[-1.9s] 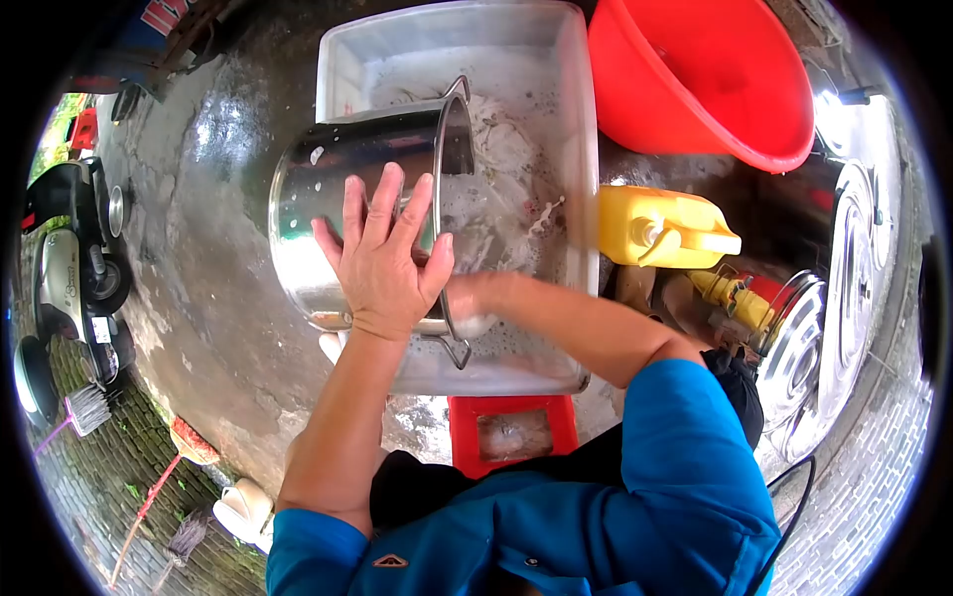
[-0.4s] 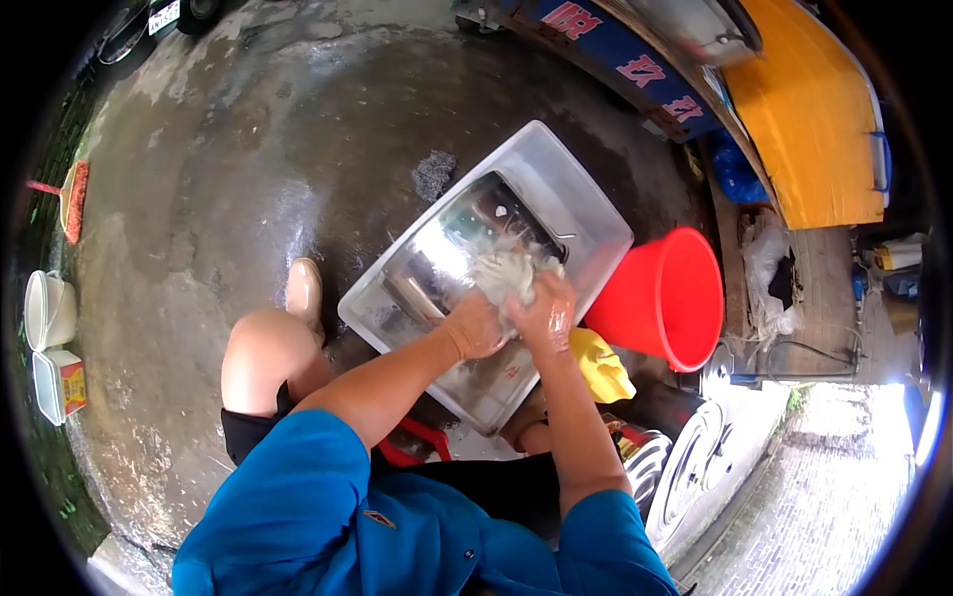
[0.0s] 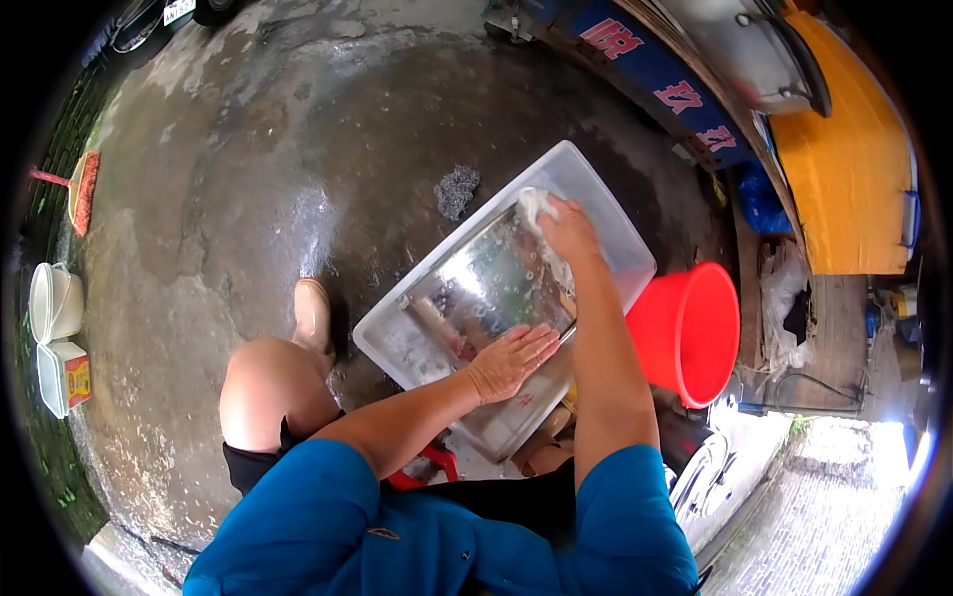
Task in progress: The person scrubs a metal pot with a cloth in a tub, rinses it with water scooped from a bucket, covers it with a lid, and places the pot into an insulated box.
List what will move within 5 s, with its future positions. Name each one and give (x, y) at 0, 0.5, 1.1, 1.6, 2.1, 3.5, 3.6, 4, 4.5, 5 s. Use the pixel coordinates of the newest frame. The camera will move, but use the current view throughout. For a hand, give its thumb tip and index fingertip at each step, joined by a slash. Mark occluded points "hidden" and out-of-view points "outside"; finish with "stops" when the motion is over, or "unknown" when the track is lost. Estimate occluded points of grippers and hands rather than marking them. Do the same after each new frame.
stainless steel pot: (488, 283) (498, 286) (535, 307) (562, 319) (554, 284) (567, 358) (558, 353) (536, 348) (540, 336) (545, 336)
white washing cloth: (542, 223) (564, 279) (605, 338) (585, 321) (630, 343) (560, 342) (575, 352) (551, 317) (562, 298) (581, 352)
left hand: (527, 366)/(557, 342) (549, 359)/(582, 345) (522, 359)/(571, 342) (557, 409)/(551, 387) (568, 307)/(580, 305) (522, 346)/(530, 344) (519, 352)/(520, 352) (495, 358)/(484, 360) (492, 328)/(482, 335) (500, 323)/(487, 328)
right hand: (544, 214)/(552, 200) (567, 280)/(576, 262) (607, 330)/(614, 323) (587, 328)/(596, 315) (638, 346)/(643, 332) (549, 350)/(570, 334) (577, 343)/(596, 333) (552, 292)/(555, 271) (568, 284)/(578, 277) (605, 328)/(613, 326)

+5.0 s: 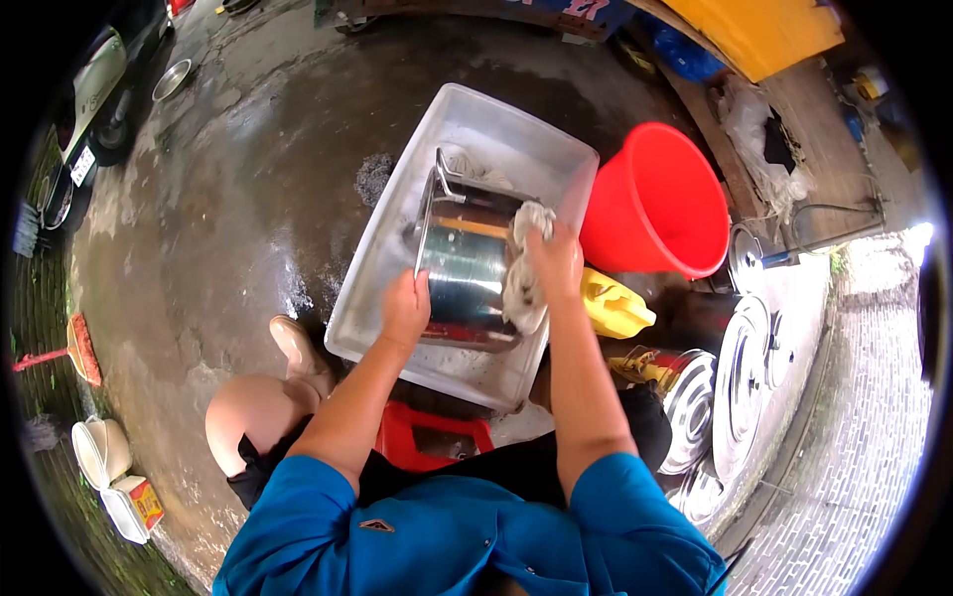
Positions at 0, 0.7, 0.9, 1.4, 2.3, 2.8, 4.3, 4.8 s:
stainless steel pot: (476, 265) (491, 288) (499, 310) (496, 270) (490, 249) (479, 252) (484, 270) (478, 280)
white washing cloth: (526, 265) (488, 278) (494, 296) (544, 279) (497, 263) (542, 260) (539, 274) (497, 253)
left hand: (425, 273)/(421, 283) (468, 318)/(454, 298) (509, 233)/(496, 231) (451, 294)/(455, 265) (433, 331)/(434, 305) (422, 351)/(421, 312) (450, 323)/(444, 313) (436, 280)/(436, 294)
right hand: (535, 229)/(549, 225) (488, 259)/(494, 244) (485, 303)/(496, 281) (547, 265)/(559, 252) (488, 265)/(504, 246) (551, 224)/(571, 215) (535, 270)/(551, 256) (486, 201)/(499, 199)

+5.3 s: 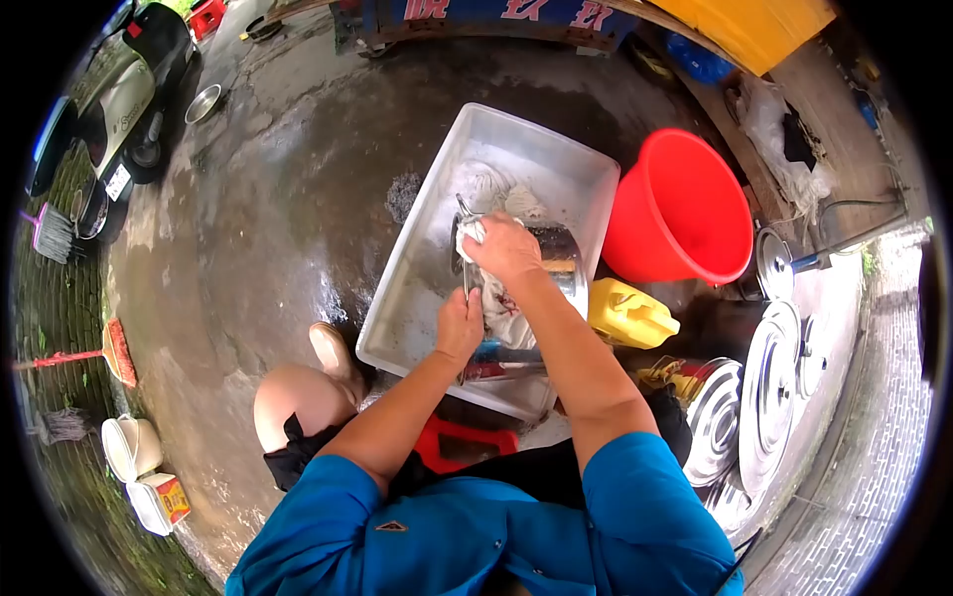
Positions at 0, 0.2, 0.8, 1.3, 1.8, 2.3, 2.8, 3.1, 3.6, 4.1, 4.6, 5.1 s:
stainless steel pot: (518, 292) (525, 298) (530, 279) (523, 279) (518, 287) (518, 270) (471, 272) (458, 289) (441, 292) (439, 293) (442, 292) (437, 299)
white washing cloth: (491, 276) (513, 303) (508, 306) (515, 270) (463, 228) (581, 306) (571, 315) (545, 343) (537, 371) (527, 400) (464, 315) (530, 236)
left hand: (476, 293)/(473, 302) (488, 285)/(480, 288) (502, 199)/(503, 211) (486, 314)/(484, 289) (481, 357)/(479, 328) (498, 304)/(506, 280) (376, 284)/(389, 278) (351, 269)/(360, 272) (328, 286)/(336, 295) (328, 290)/(329, 301) (336, 303)/(353, 312) (336, 304)/(350, 314)
right hand: (471, 242)/(486, 236) (507, 299)/(521, 283) (538, 313)/(546, 301) (526, 280)/(540, 265) (467, 241)/(482, 227) (603, 293)/(604, 281) (609, 281)/(597, 266) (553, 328)/(552, 324) (489, 338)/(492, 325) (514, 373)/(509, 369) (423, 353)/(434, 331) (513, 219)/(527, 212)

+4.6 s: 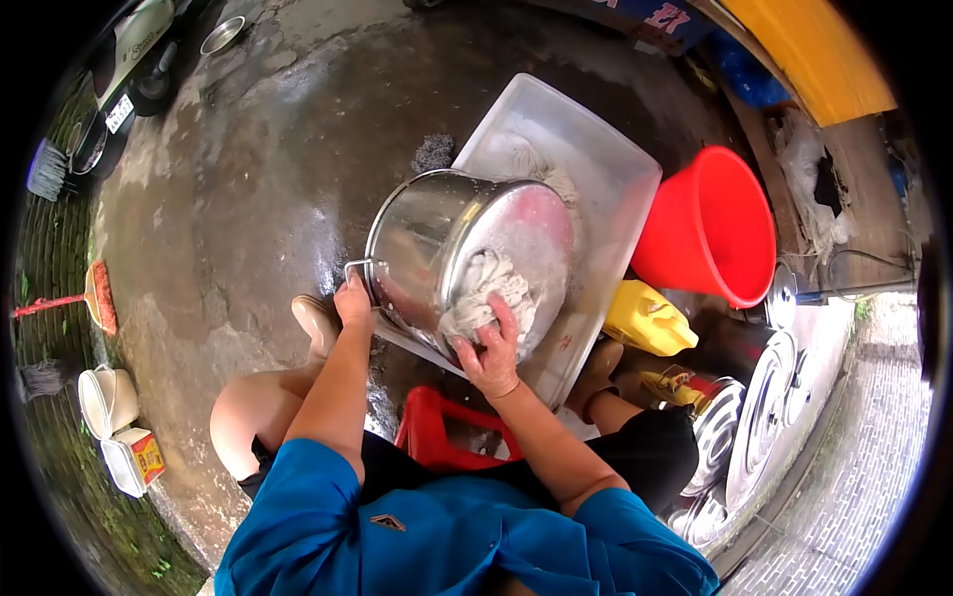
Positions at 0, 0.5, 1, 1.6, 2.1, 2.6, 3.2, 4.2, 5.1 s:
stainless steel pot: (469, 268) (463, 275) (472, 271) (468, 275) (471, 271) (464, 251) (537, 287) (578, 214) (442, 121)
white washing cloth: (485, 295) (563, 220) (457, 318) (564, 269) (511, 348) (516, 320) (518, 336) stops
yellow detergent jug: (648, 319) (648, 319) (648, 319) (648, 319) (648, 319) (648, 319) (648, 320) (674, 319) (674, 319)
left hand: (350, 266)/(368, 278) (351, 266)/(366, 280) (349, 267)/(364, 278) (348, 268)/(362, 280) (349, 267)/(363, 277) (344, 275)/(359, 279) (474, 253)/(471, 269) (491, 229)/(489, 212) (420, 216)/(385, 217)
right hand: (456, 339)/(475, 317) (564, 206)/(579, 201) (449, 338)/(463, 328) (573, 262)/(587, 264) (511, 346)/(536, 354) (539, 350)/(540, 337) (672, 325)/(670, 310) (691, 270)/(697, 247) (491, 92)/(469, 66)

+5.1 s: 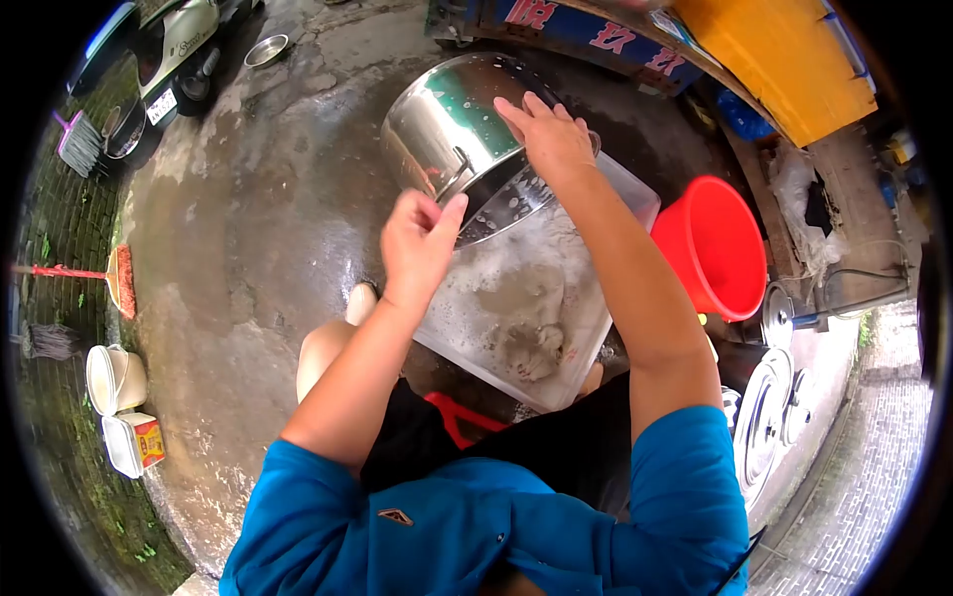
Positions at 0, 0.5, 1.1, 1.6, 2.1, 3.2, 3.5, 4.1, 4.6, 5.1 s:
stainless steel pot: (479, 146) (460, 145) (498, 140) (468, 123) (413, 113) (414, 151) (396, 183) (424, 182) (444, 180) (448, 174)
white plastic tub: (524, 280) (524, 280) (522, 262) (490, 244) (487, 234) (485, 244) (490, 257) stops
yellow detergent jug: (706, 335) (706, 335) (706, 335) (706, 335) (706, 335) (706, 335) (706, 335) (715, 330) (703, 340) (722, 362)
left hand: (462, 213)/(433, 213) (521, 138)/(540, 103) (516, 117)/(527, 98) (455, 104)/(482, 84) (427, 115)/(447, 87) (401, 145)/(428, 113) (384, 164)/(399, 126) (394, 172)/(413, 132) (410, 172)/(439, 132) (436, 169)/(452, 129)
right hand: (518, 125)/(502, 104) (553, 137)/(555, 101) (579, 326)/(584, 329) (511, 303)/(519, 305) (497, 300)/(511, 298) (455, 399)/(438, 361) (502, 405)/(480, 388) (707, 341)/(710, 325) (716, 343)/(712, 335) (681, 263)/(682, 259)

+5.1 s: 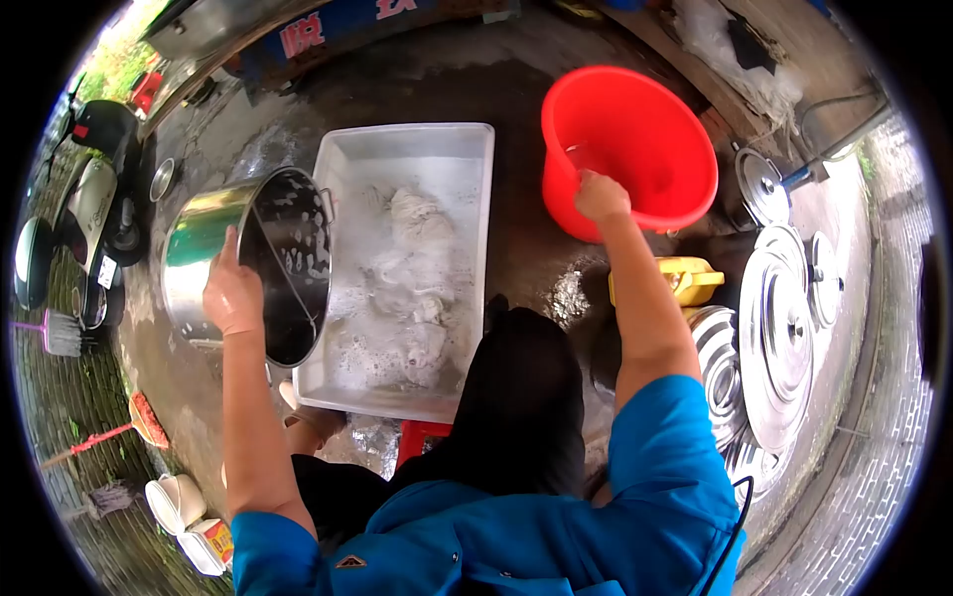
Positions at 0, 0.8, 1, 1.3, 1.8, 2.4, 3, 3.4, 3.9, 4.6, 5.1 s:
stainless steel pot: (247, 265) (255, 242) (261, 224) (255, 212) (235, 213) (224, 232) (213, 236) (229, 220) (230, 219) (212, 235) (200, 253)
red plastic bucket: (625, 152) (571, 232) stops
white plastic scoop bowl: hidden (538, 259) (547, 262) (524, 270) (537, 272) (405, 135) (403, 105) (586, 268) (524, 225) (164, 176) (166, 182)
left hand: (235, 268)/(230, 228) (247, 242)/(254, 195) (244, 235)/(251, 188) (244, 223)/(248, 174) (264, 210)/(267, 169) (271, 200)/(270, 168) (262, 202)/(259, 170) (257, 210)/(259, 174) (253, 211)/(252, 173) (251, 206)/(253, 172) (223, 283)/(205, 234)
right hand: (581, 188)/(585, 180) (539, 215)/(545, 213) (551, 251)/(568, 235) (538, 263)/(554, 250) (540, 277)/(546, 257) (444, 122)/(445, 117) (443, 108)/(479, 62) (590, 275)/(598, 253) (547, 223)/(533, 212) (203, 158)/(200, 108) (199, 178)/(201, 139)

